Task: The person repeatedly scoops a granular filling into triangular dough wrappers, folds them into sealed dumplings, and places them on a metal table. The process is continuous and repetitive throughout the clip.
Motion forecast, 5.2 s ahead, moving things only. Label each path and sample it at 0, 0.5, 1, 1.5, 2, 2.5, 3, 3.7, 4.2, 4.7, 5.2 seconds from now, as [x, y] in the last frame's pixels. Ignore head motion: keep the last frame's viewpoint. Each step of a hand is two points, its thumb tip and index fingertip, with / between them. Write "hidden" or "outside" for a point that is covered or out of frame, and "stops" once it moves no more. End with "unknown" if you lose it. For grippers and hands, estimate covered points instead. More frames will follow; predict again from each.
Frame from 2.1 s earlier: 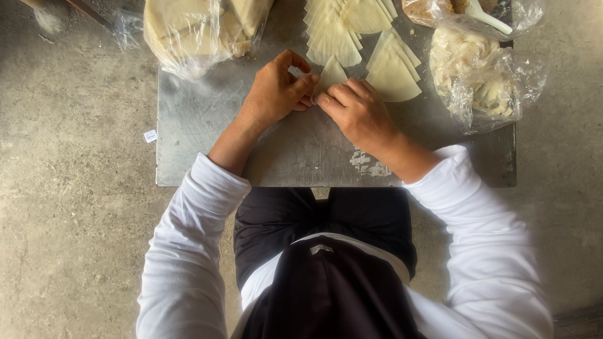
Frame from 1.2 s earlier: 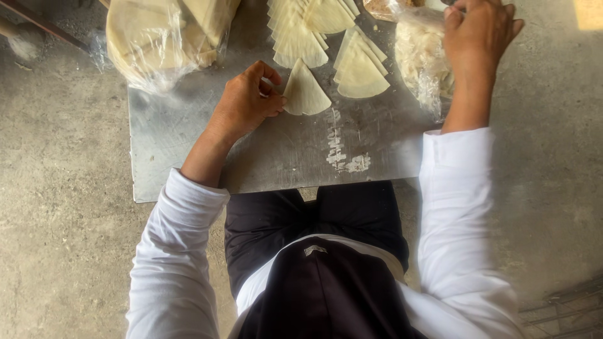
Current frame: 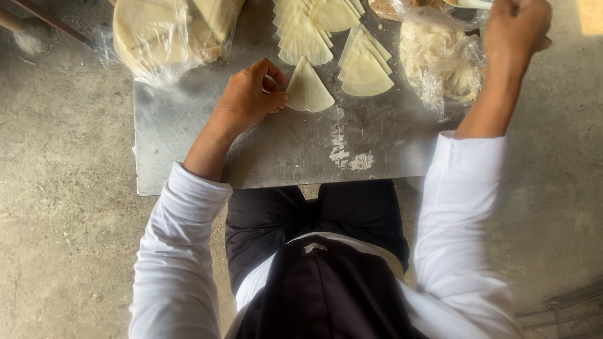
white plastic spoon: [470, 3] [348, 67] [318, 83] [313, 89] [336, 77] [459, 7] [449, 15] stops
left hand: [285, 96]/[280, 84] [283, 95]/[279, 84] [284, 96]/[280, 84] [284, 96]/[280, 84] [283, 96]/[281, 84] [283, 87]/[284, 82] [289, 100]/[286, 85] [296, 101]/[292, 92] [301, 103]/[301, 98] [305, 110]/[302, 101] [301, 115]/[302, 99]
right hand: [506, 3]/[497, 18] [377, 52]/[377, 65] [340, 84]/[342, 80] [339, 95]/[339, 91] [366, 76]/[367, 80] [489, 5]/outside [324, 104]/[324, 100] [317, 101]/[313, 93] [311, 106]/[308, 100] [311, 110]/[309, 99] [311, 104]/[310, 96]

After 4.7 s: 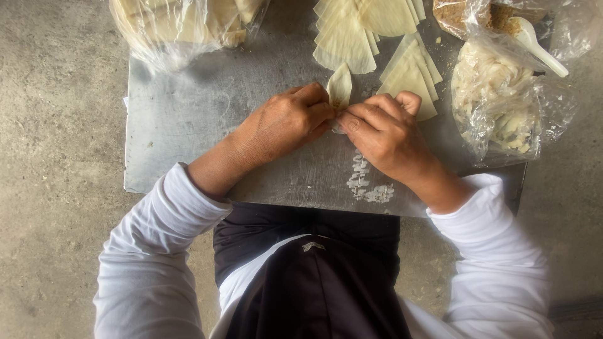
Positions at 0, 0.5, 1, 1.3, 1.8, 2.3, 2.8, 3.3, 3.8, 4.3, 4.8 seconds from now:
triangular dough wrapper: [339, 98] [338, 97] [337, 98] [337, 98] [337, 101] [337, 109] [338, 110] [338, 100] [339, 98] stops
left hand: [331, 126]/[329, 116] [325, 131]/[329, 113] [330, 119]/[328, 111] [330, 103]/[332, 97] [329, 124]/[326, 96] [326, 121]/[328, 108] [328, 122]/[329, 110] [328, 102]/[325, 99] [330, 107]/[329, 101] [328, 107]/[321, 100] [327, 106]/[323, 98]
right hand: [337, 126]/[339, 115] [339, 120]/[340, 112] [342, 114]/[341, 110] [344, 106]/[346, 103] [342, 105]/[348, 99] [339, 127]/[347, 113] [340, 124]/[351, 114] [345, 106]/[347, 104] [334, 123]/[341, 113] [330, 120]/[339, 107] [335, 108]/[341, 100]

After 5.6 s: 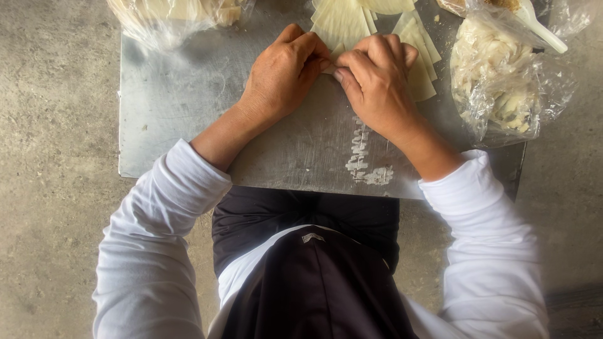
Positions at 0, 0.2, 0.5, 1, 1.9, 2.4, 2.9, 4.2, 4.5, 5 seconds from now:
triangular dough wrapper: [331, 66] [332, 65] [333, 59] [335, 73] [336, 56] [573, 159] hidden hidden hidden hidden
triangular dough wrapper: [420, 77] [420, 77] [420, 77] [420, 77] [420, 77] [420, 77] [420, 77] [411, 62] [444, 28] [413, 23]
left hand: [326, 62]/[320, 57] [326, 67]/[321, 57] [326, 57]/[325, 47] [329, 71]/[322, 61] [324, 60]/[326, 36] [309, 40]/[308, 28] [310, 45]/[311, 43] [327, 81]/[327, 63] [328, 77]/[327, 64] [317, 56]/[317, 53]
right hand: [337, 73]/[342, 72] [336, 69]/[338, 63] [341, 65]/[344, 62] [340, 76]/[347, 68] [343, 65]/[346, 53] [559, 161]/[566, 159] [465, 168]/[469, 166] [424, 45]/[426, 53] outside outside

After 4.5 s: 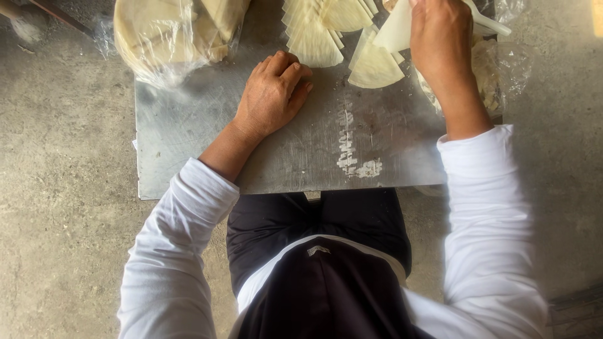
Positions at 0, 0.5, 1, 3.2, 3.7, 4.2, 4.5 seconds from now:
triangular dough wrapper: [397, 30] [367, 29] [318, 71] [319, 84] [319, 84] [317, 84] [319, 89]
white plastic spoon: [483, 20] [483, 20] [483, 20] hidden hidden hidden [423, 17]
left hand: [309, 85]/[306, 74] [297, 69]/[297, 67] [300, 77]/[297, 75] [301, 91]/[295, 79] stops
right hand: [421, 4]/[421, 0] [373, 7]/[372, 8] [303, 101]/[307, 91] unknown

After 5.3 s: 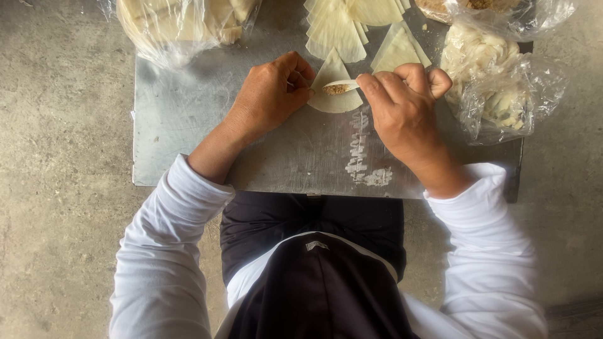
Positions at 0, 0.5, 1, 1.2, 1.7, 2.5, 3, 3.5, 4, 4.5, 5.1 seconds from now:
white plastic spoon: [345, 86] [360, 82] [343, 86] [342, 87] [503, 20] [510, 22] stops
left hand: [308, 91]/[307, 77] [308, 91]/[307, 79] [310, 90]/[308, 77] [309, 91]/[308, 77] [310, 92]/[308, 78] [310, 94]/[312, 83] [320, 97]/[316, 86] [323, 99]/[320, 90] [326, 115]/[324, 97] [327, 111]/[325, 97] [325, 106]/[325, 95]
right hand: [367, 85]/[364, 80] [381, 79]/[375, 77] [363, 90]/[358, 84] [361, 92]/[356, 85] [534, 42]/[517, 36] [353, 105]/[347, 102] [348, 100]/[339, 96] [336, 107]/[336, 100] [338, 110]/[338, 102] [337, 109]/[337, 99] [338, 101]/[338, 98]

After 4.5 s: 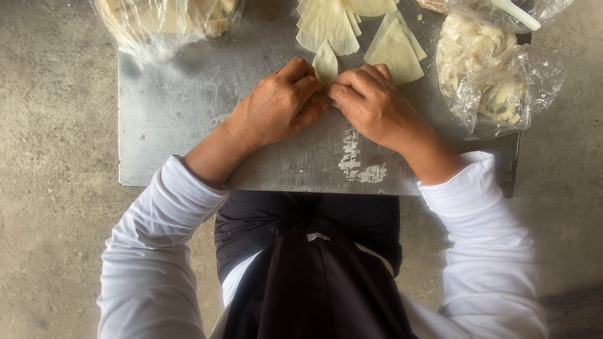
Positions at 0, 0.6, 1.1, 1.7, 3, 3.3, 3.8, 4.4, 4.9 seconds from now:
left hand: [321, 106]/[318, 90] [319, 101]/[319, 88] [319, 83]/[316, 74] [323, 91]/[317, 82] [317, 67]/[310, 63] [322, 73]/[313, 65] [313, 77]/[310, 71] [317, 77]/[313, 66] [318, 73]/[314, 62]
right hand: [331, 104]/[331, 93] [332, 95]/[332, 92] [336, 84]/[338, 77] [328, 89]/[335, 86] [330, 75]/[333, 72] [334, 72]/[333, 64] [330, 84]/[334, 78] [329, 79]/[335, 75] [331, 85]/[332, 63]

